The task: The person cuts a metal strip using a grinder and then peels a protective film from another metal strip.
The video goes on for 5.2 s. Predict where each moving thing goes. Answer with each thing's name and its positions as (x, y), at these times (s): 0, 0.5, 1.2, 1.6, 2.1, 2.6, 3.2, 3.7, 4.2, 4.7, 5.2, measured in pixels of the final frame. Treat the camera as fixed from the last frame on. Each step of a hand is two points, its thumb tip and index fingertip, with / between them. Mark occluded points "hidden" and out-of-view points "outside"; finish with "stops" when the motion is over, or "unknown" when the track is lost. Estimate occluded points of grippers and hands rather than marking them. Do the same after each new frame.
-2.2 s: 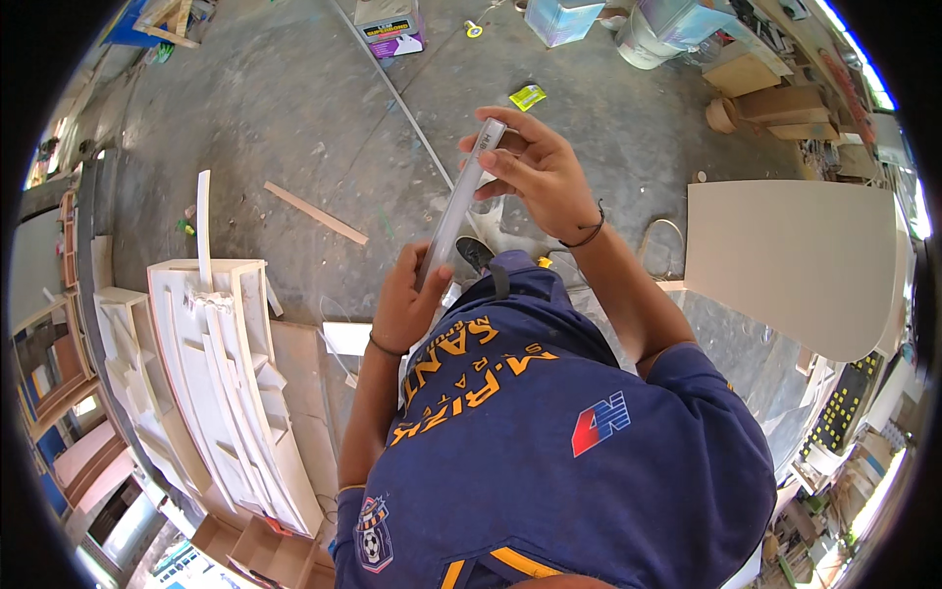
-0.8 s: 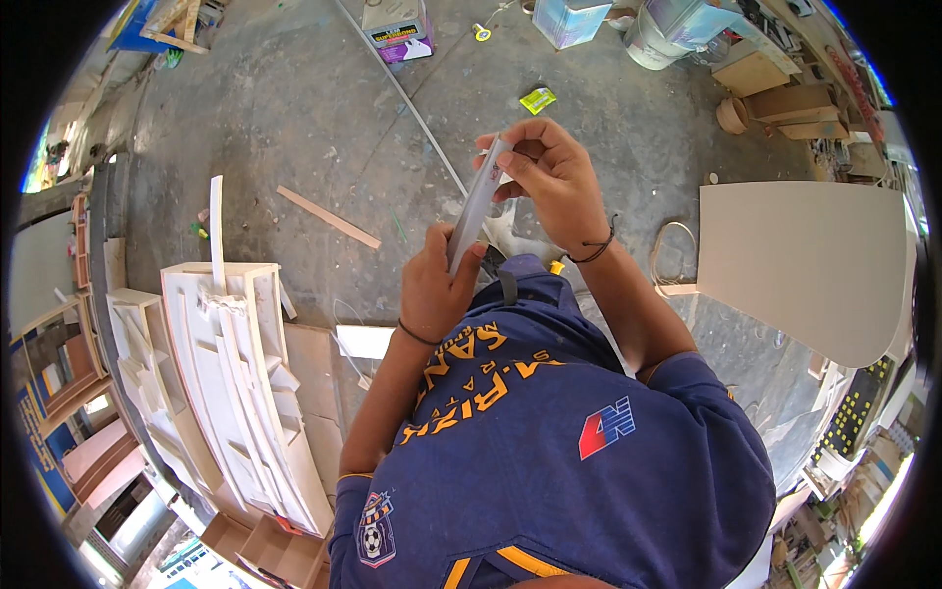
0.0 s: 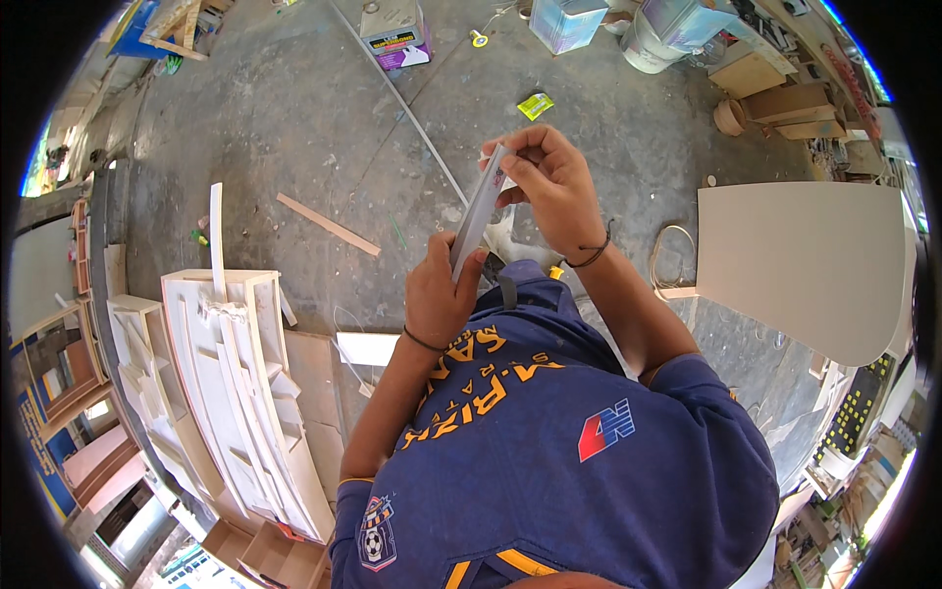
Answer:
long silver metal strip with protective film: (478, 211) (477, 207) (466, 201) (457, 200) (452, 201) (450, 196) (448, 201) (450, 205) (458, 204) (472, 191) (467, 185)
left hand: (481, 252)/(458, 241) (478, 249)/(459, 241) (469, 244)/(449, 225) (451, 260)/(432, 237) (445, 259)/(427, 240) (444, 258)/(431, 227) (439, 264)/(427, 235) (451, 260)/(428, 241) (457, 255)/(451, 255) (445, 244)/(460, 256) (440, 239)/(455, 255)
right hand: (511, 157)/(508, 149) (507, 154)/(504, 147) (494, 145)/(471, 128) (490, 129)/(468, 115) (484, 129)/(465, 117) (482, 132)/(462, 116) (468, 159)/(450, 151) (474, 157)/(457, 151) (481, 156)/(464, 147) (493, 154)/(473, 141) (458, 214)/(441, 200)

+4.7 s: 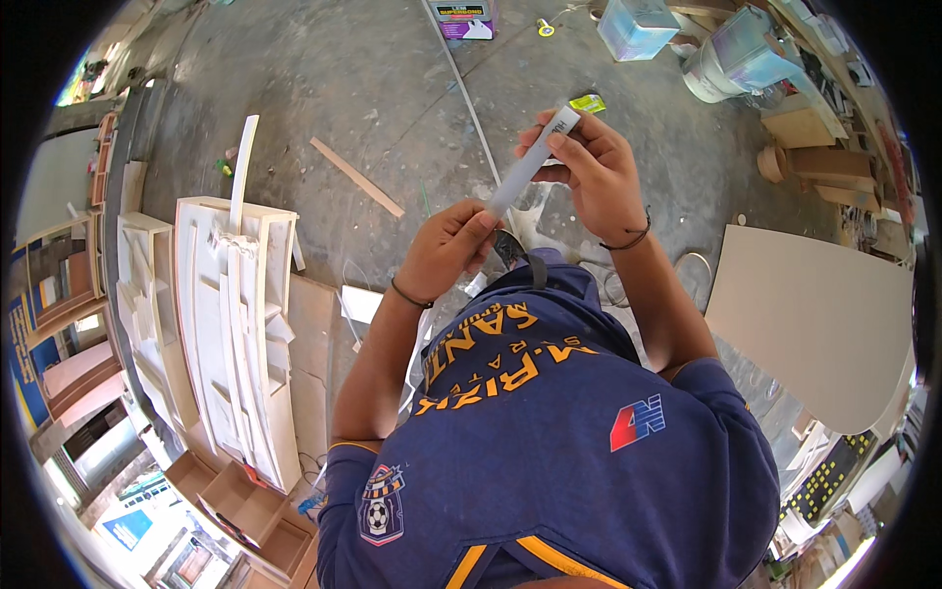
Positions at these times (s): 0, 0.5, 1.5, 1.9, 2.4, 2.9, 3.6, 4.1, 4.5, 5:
long silver metal strip with protective film: (527, 166) (522, 160) (516, 145) (513, 139) (511, 143) (520, 137) (506, 128) (509, 122) (508, 123) (518, 126)
left hand: (488, 213)/(499, 229) (484, 207)/(493, 226) (468, 223)/(461, 222) (470, 216)/(457, 216) (470, 221)/(461, 221) (472, 220)/(465, 225) (449, 224)/(441, 226) (444, 230)/(438, 233) (442, 232)/(436, 237) (450, 225)/(469, 241)
right hand: (558, 135)/(540, 119) (509, 186)/(494, 169) (486, 198)/(477, 180) (481, 196)/(473, 182) (467, 202)/(464, 190) (474, 194)/(473, 182) (460, 206)/(453, 192) (453, 210)/(447, 195) (455, 204)/(450, 192) (461, 204)/(458, 201)

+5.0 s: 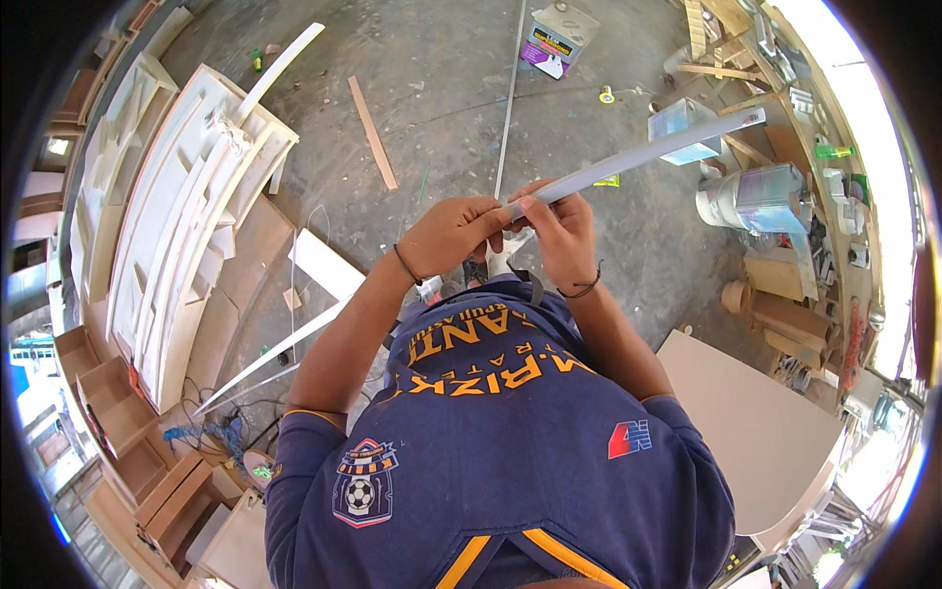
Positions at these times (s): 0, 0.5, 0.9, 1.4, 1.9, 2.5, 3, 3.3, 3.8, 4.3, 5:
long silver metal strip with protective film: (611, 166) (627, 163) (631, 166) (630, 167) (621, 189) (540, 278) (526, 229) (553, 206) (554, 219) (575, 226) (568, 236)
left hand: (509, 212)/(509, 235) (518, 208)/(515, 235) (521, 209)/(511, 232) (506, 218)/(494, 243) (481, 242)/(476, 253) (425, 331)/(429, 329) (407, 299)/(415, 262) (406, 295)/(403, 259) (429, 293)/(431, 253) (432, 291)/(446, 279) (432, 294)/(426, 299)
right hand: (528, 199)/(523, 195) (538, 199)/(531, 195) (559, 193)/(548, 191) (626, 161)/(608, 156) (734, 156)/(714, 136) (786, 190)/(778, 185) (497, 245)/(501, 210) (502, 226)/(504, 187) (495, 256)/(505, 207) (485, 268)/(485, 236) (472, 279)/(474, 257)

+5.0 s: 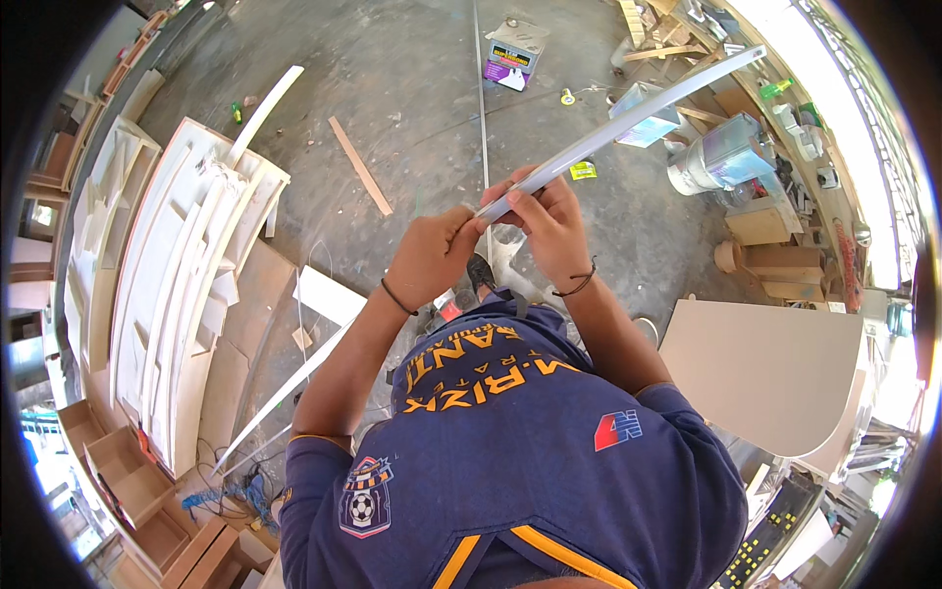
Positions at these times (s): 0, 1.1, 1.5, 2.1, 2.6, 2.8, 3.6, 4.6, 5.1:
long silver metal strip with protective film: (586, 146) (600, 153) (575, 161) (584, 143) (585, 152) (587, 148) (601, 138) (576, 133) (574, 145)
left hand: (480, 221)/(471, 237) (482, 242)/(475, 248) (468, 256)/(466, 233) (477, 235)/(475, 195) (477, 229)/(476, 249) (477, 224)/(470, 239) (473, 228)/(467, 245) (468, 222)/(466, 231) (480, 225)/(470, 235)
right hand: (516, 196)/(513, 180) (600, 149)/(588, 146) (594, 135)/(589, 126) (499, 198)/(497, 184) (498, 209)/(501, 197) (500, 204)/(499, 195) (566, 156)/(555, 155) (499, 192)/(488, 181) (502, 196)/(497, 188)

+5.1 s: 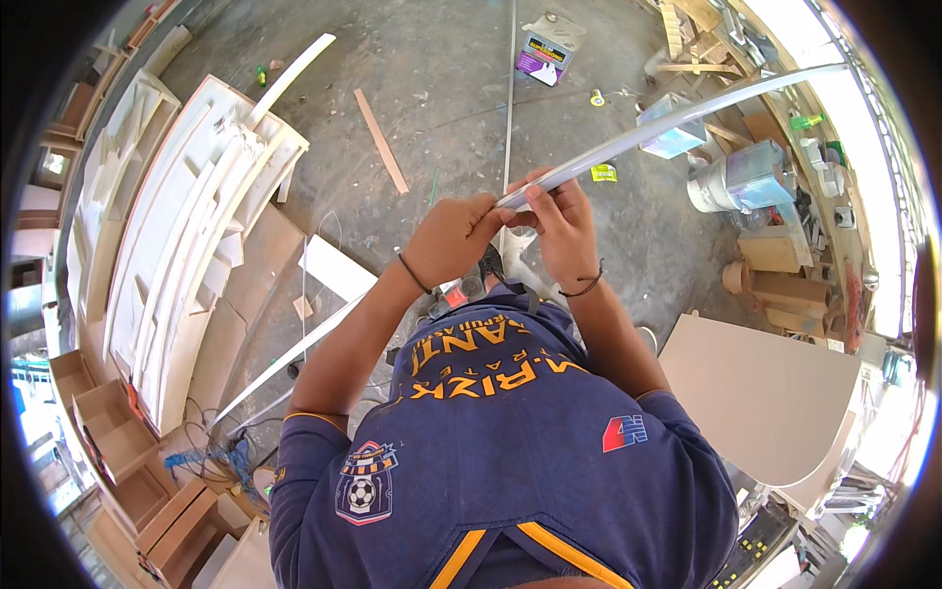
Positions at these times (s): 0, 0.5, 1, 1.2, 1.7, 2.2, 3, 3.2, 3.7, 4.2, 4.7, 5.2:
long silver metal strip with protective film: (611, 147) (614, 148) (601, 145) (597, 137) (617, 134) (622, 130) (613, 121) (629, 122) (637, 127) (630, 158) (618, 156) (625, 143)
left hand: (506, 215)/(493, 223) (505, 206)/(504, 237) (478, 221)/(469, 238) (488, 205)/(477, 212) (498, 201)/(491, 194) (499, 205)/(492, 210) (480, 195)/(468, 222) (487, 200)/(478, 225) (494, 212)/(482, 220) (503, 228)/(511, 241) (512, 216)/(511, 225) (507, 214)/(502, 227)
right hand: (532, 188)/(527, 179) (525, 192)/(523, 182) (576, 156)/(569, 146) (518, 182)/(511, 176) (520, 185)/(514, 175) (509, 186)/(506, 182) (549, 147)/(541, 151) (573, 144)/(561, 146) (629, 137)/(609, 126) (644, 147)/(623, 131) (526, 202)/(519, 196) (564, 174)/(549, 174)

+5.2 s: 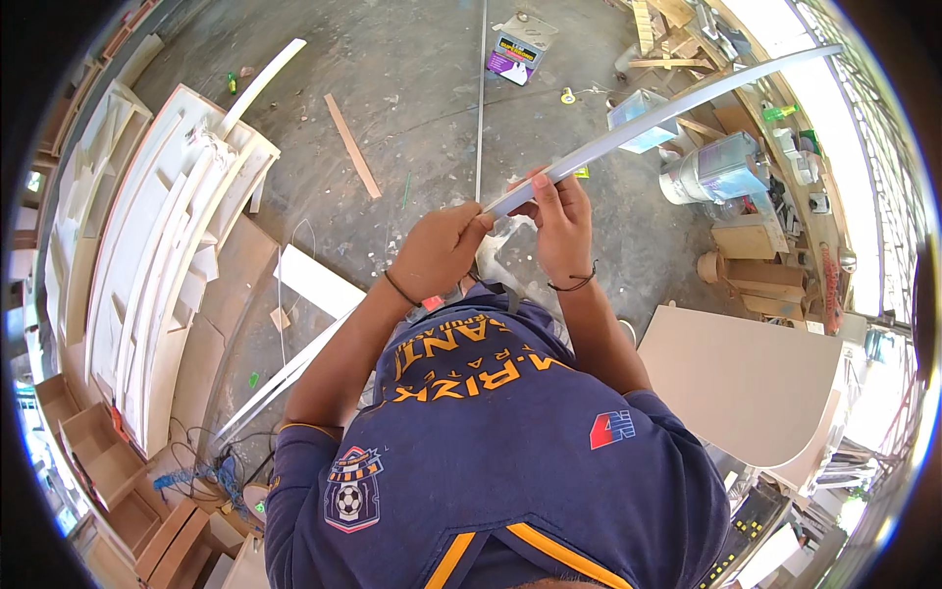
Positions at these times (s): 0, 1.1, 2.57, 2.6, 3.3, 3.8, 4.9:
long silver metal strip with protective film: (603, 143) (593, 149) (588, 156) (585, 156) (585, 141) (579, 143) (572, 142)
left hand: (487, 218)/(481, 231) (482, 224)/(475, 231) (483, 233)/(471, 250) (483, 232)/(471, 248) (472, 229)/(453, 236) (466, 227)/(463, 233) (474, 228)/(459, 234)
right hand: (543, 175)/(527, 176) (508, 205)/(501, 193) (514, 207)/(495, 190) (513, 206)/(494, 189) (503, 198)/(499, 189) (499, 195)/(491, 190) (490, 201)/(484, 189)

